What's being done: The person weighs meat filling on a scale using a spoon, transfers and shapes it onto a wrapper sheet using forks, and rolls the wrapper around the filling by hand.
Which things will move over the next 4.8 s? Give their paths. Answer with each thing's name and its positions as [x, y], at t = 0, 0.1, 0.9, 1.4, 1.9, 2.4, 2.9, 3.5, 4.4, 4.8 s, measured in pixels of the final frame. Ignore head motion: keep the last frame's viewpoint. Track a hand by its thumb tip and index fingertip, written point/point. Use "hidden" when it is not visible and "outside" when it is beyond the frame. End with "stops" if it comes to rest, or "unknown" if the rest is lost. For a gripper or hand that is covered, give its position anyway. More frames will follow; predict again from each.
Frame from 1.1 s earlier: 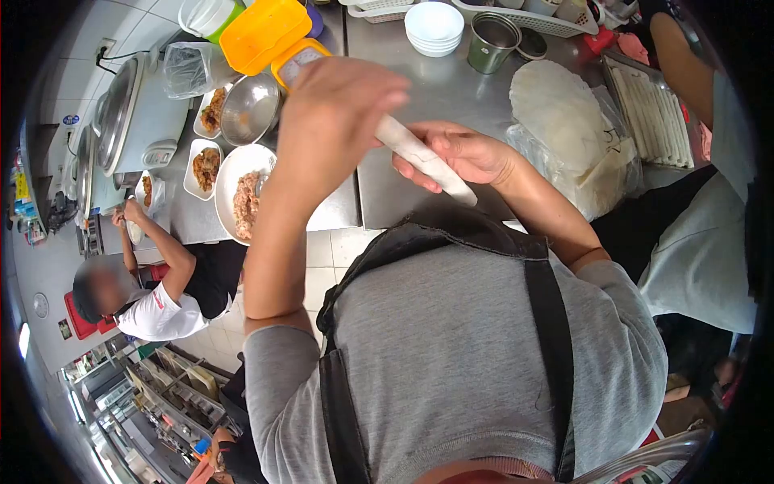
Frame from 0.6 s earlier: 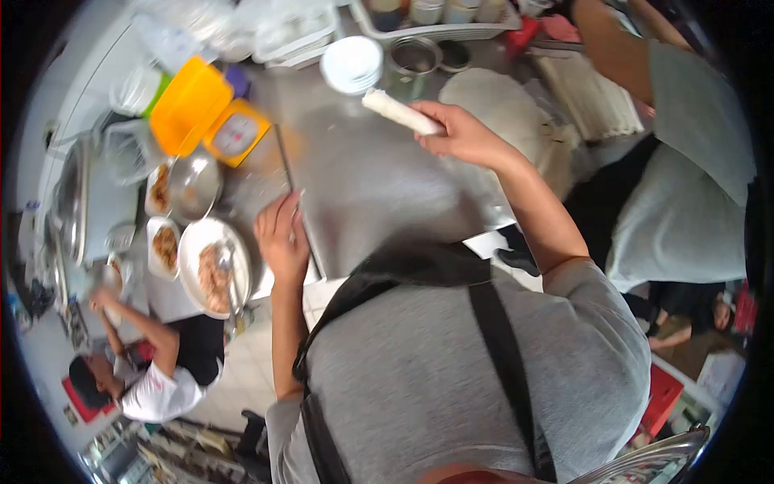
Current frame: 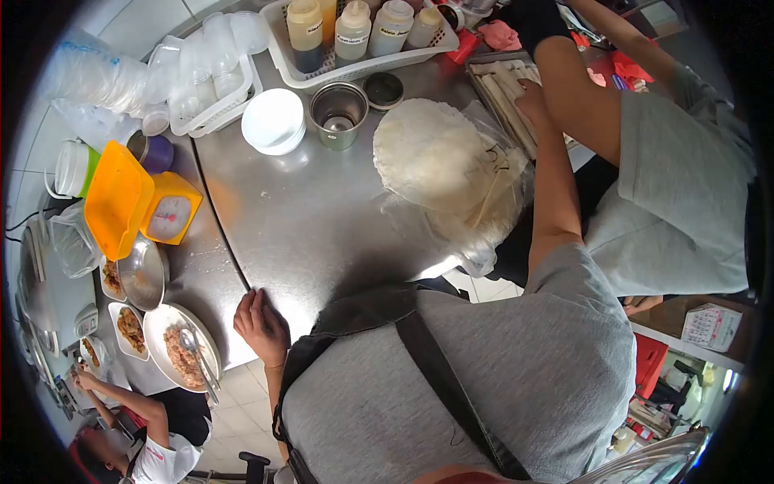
round white wrapper sheet: [429, 155] [429, 155] [400, 163] [279, 279] [284, 265] [293, 254] stops
metal spoon: [197, 358] [197, 358] [197, 358] [197, 358] [197, 358] [197, 358] [196, 353] [194, 366] [207, 379] [199, 373]
metal fork: [204, 359] [204, 359] [204, 359] [204, 359] [204, 359] [204, 359] [204, 359] [204, 359] [204, 359] [192, 338]
left hand: [264, 308]/[258, 291] [263, 307]/[258, 291] [264, 309]/[258, 297] [247, 325]/[237, 313] [277, 306]/[269, 296] [279, 310]/[270, 299] [207, 375]/[202, 376] [204, 388]/[199, 386] [205, 401]/[207, 398] [200, 402]/[198, 396]
right hand: [519, 106]/[517, 86] [516, 106]/[514, 85] [401, 189]/[408, 179] [349, 287]/[327, 285] [337, 243]/[339, 231] [360, 250]/[339, 219] [240, 389]/[227, 384] [214, 393]/[212, 384] [218, 375]/[219, 379] [200, 352]/[208, 363]

